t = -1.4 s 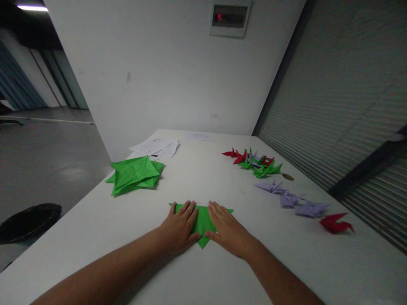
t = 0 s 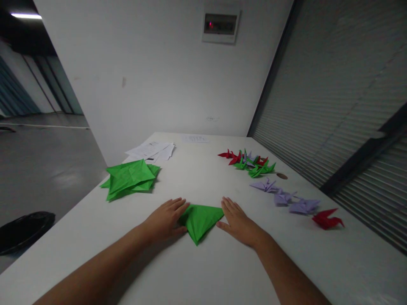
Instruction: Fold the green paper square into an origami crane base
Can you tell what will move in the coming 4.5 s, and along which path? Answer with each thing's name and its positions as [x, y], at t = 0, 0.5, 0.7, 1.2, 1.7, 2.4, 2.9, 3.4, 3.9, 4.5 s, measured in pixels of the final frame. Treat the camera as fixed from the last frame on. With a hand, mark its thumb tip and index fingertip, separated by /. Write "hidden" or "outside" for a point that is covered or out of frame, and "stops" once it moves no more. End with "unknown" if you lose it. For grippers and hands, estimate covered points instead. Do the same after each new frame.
green origami paper square: [200, 221] [202, 219] [202, 220] [200, 207] [197, 210] [200, 215] [198, 214] [199, 213] [199, 214] [197, 224]
left hand: [184, 229]/[190, 204] [183, 220]/[191, 207] [178, 218]/[189, 206] [180, 207]/[180, 211] [181, 204]/[178, 197] [169, 207]/[170, 204] [168, 207]/[170, 205] [167, 208]/[169, 208] [166, 210]/[169, 210] [161, 208]/[168, 211]
right hand: [216, 223]/[218, 202] [216, 221]/[217, 201] [215, 221]/[217, 200] [213, 206]/[219, 194] [216, 210]/[216, 209] [224, 212]/[227, 215] [227, 212]/[230, 219] [228, 213]/[227, 217] [226, 214]/[224, 214] [228, 216]/[221, 219]

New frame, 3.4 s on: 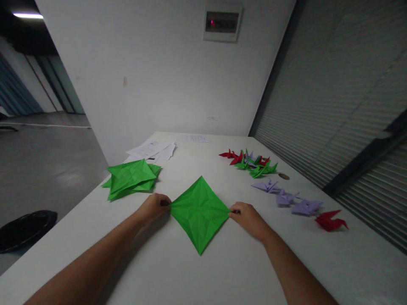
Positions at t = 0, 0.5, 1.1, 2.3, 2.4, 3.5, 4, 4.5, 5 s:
green origami paper square: [200, 213] [200, 215] [198, 225] [201, 224] [201, 223] [192, 217] [188, 210] [198, 219] [200, 220]
left hand: [168, 208]/[171, 208] [167, 210]/[170, 210] [162, 208]/[169, 211] [193, 241]/[201, 220] [194, 240]/[202, 219] [186, 228]/[184, 205] [176, 213]/[174, 199] [179, 214]/[180, 207] [172, 219]/[175, 208]
right hand: [230, 214]/[229, 218] [228, 215]/[225, 215] [230, 217]/[222, 220] [226, 217]/[220, 220] [224, 214]/[218, 217] [215, 227]/[214, 207] [217, 222]/[216, 201] [213, 230]/[208, 207] [216, 224]/[211, 207]

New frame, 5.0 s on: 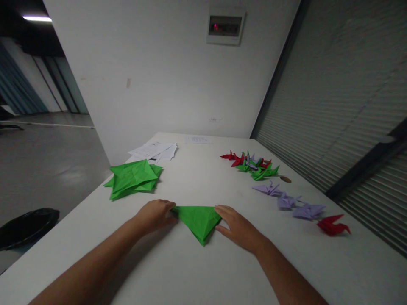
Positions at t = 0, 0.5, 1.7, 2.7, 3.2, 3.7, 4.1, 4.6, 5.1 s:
green origami paper square: [200, 221] [201, 224] [199, 225] [198, 225] [199, 223] [198, 223] [194, 227] [195, 226] [197, 224]
left hand: [173, 220]/[176, 209] [179, 219]/[182, 211] [173, 209]/[175, 209] [171, 209]/[172, 204] [170, 209]/[167, 206] [173, 205]/[171, 201] [166, 226]/[175, 212] [168, 218]/[178, 215] [176, 212]/[177, 213]
right hand: [217, 226]/[212, 209] [214, 227]/[211, 214] [223, 215]/[222, 209] [223, 219]/[225, 214] [223, 218]/[225, 213] [223, 215]/[225, 212] [226, 228]/[220, 215] [225, 227]/[218, 220] [225, 223]/[221, 219]

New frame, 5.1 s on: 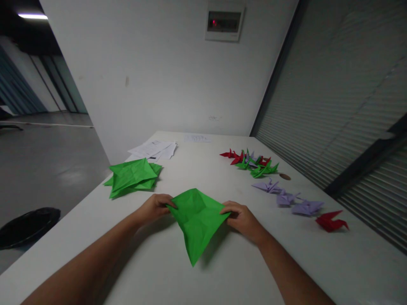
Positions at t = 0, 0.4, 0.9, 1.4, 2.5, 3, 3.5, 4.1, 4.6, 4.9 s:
green origami paper square: [196, 221] [198, 215] [200, 211] [199, 206] [202, 199] [197, 216] [197, 215] [197, 212] [197, 219] [197, 218]
left hand: [175, 210]/[176, 210] [175, 211]/[174, 209] [175, 209]/[173, 209] [179, 214]/[179, 216] [182, 215]/[186, 203] [180, 201]/[174, 187] [178, 201]/[172, 200] [176, 200]/[169, 201] [176, 204]/[176, 203] [176, 204]/[176, 204]
right hand: [224, 220]/[220, 216] [226, 216]/[225, 213] [226, 215]/[228, 217] [224, 216]/[226, 218] [213, 209]/[213, 202] [213, 220]/[210, 210] [217, 215]/[218, 217] [221, 214]/[223, 215] [223, 212]/[220, 208] [225, 213]/[220, 205]

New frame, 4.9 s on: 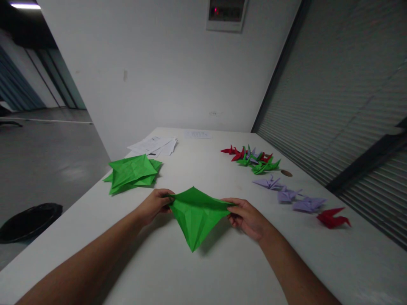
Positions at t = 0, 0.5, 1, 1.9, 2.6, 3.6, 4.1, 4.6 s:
green origami paper square: [196, 214] [198, 209] [200, 214] [196, 214] [194, 216] [195, 224] [197, 218] [197, 215]
left hand: [176, 201]/[176, 200] [177, 204]/[177, 203] [180, 203]/[177, 207] [187, 208]/[189, 205] [183, 205]/[183, 204] [171, 226]/[176, 217] [172, 214]/[170, 213] [172, 209]/[174, 210]
right hand: [226, 210]/[220, 202] [227, 220]/[220, 201] [226, 203]/[221, 203] [205, 236]/[196, 212] [211, 214]/[206, 196] [224, 224]/[215, 221] [230, 218]/[218, 214] [229, 217]/[218, 216]

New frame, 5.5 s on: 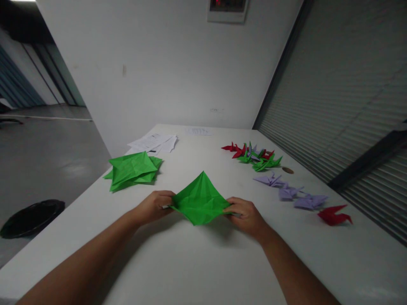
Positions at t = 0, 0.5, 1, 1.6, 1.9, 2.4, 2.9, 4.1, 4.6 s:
green origami paper square: [200, 202] [198, 213] [194, 226] [194, 233] [195, 237] [195, 237] [196, 238] [196, 247] [199, 213]
left hand: [177, 208]/[174, 213] [173, 203]/[176, 198] [176, 216]/[184, 204] [181, 220]/[187, 211] [182, 222]/[188, 214] [185, 217]/[188, 215] [184, 215]/[188, 204] [184, 221]/[186, 223] [182, 204]/[186, 197]
right hand: [225, 213]/[221, 215] [221, 230]/[219, 213] [217, 229]/[210, 208] [213, 226]/[206, 212] [211, 225]/[204, 214] [212, 218]/[204, 211] [209, 218]/[204, 199] [210, 220]/[207, 217] [226, 191]/[219, 196]

